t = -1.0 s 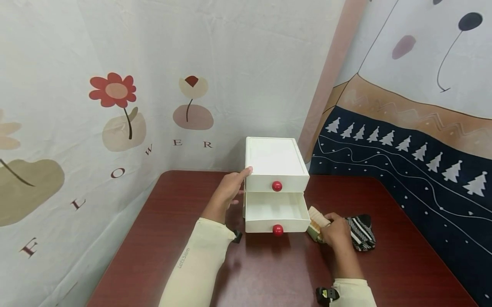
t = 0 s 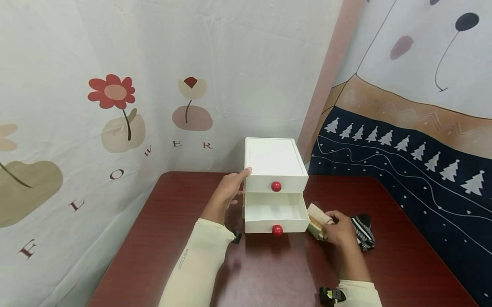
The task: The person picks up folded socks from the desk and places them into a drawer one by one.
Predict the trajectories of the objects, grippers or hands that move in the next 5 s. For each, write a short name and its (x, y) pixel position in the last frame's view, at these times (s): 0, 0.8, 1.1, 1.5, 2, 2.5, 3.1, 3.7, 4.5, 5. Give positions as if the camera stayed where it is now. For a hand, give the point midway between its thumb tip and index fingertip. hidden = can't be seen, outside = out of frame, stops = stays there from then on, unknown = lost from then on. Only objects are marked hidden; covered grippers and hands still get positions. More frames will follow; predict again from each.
folded cream, orange and green socks: (318, 221) (327, 210) (329, 202) (324, 198) (304, 200) (290, 204) (278, 208) (274, 211) stops
right hand: (320, 223) (331, 211) (333, 204) (328, 199) (307, 199) (293, 202) (282, 207) (279, 209) (277, 210) (279, 206)

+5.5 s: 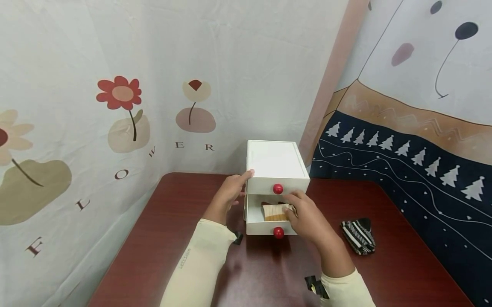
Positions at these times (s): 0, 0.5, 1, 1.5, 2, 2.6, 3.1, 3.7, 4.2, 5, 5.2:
white drawer with red knob: (278, 225) (278, 225) (278, 225) (278, 225) (277, 221) (275, 208) (274, 203) stops
right hand: (277, 205) (276, 207) (281, 218) (271, 232) (271, 231) (269, 217) (268, 211) (268, 207) (268, 207) (270, 205) (276, 209)

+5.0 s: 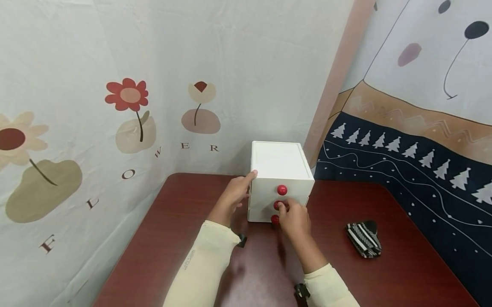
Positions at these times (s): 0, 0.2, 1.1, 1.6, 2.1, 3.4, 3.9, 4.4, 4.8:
white drawer with red knob: (274, 217) (274, 217) (274, 215) (274, 216) (275, 221) (277, 236) (278, 240) stops
right hand: (274, 206) (279, 210) (267, 221) (266, 223) (268, 230) (273, 249) (274, 254) (297, 253) (327, 235)

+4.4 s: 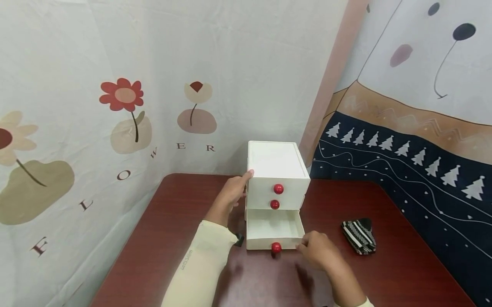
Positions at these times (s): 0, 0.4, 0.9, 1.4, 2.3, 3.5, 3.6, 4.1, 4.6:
folded black and white striped socks: (359, 235) (359, 235) (357, 231) (354, 233) (350, 232) (317, 215) (316, 216) (296, 218) (279, 221)
right hand: (294, 251) (323, 233) (349, 231) (350, 234) (346, 232) (315, 221) (313, 223) (299, 227) (282, 229)

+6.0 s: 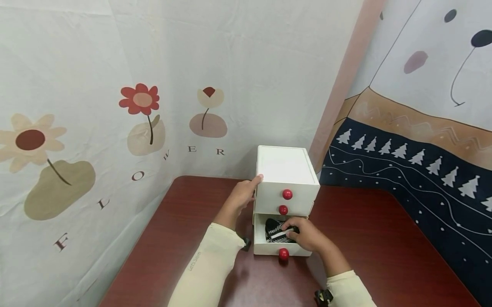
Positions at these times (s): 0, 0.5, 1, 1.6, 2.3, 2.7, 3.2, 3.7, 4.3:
white drawer with red knob: (284, 246) (284, 246) (284, 246) (283, 246) (281, 238) (280, 232) (280, 225) (280, 221) (279, 220)
right hand: (278, 235) (276, 235) (279, 245) (279, 259) (277, 248) (275, 243) (275, 236) (274, 231) (274, 229)

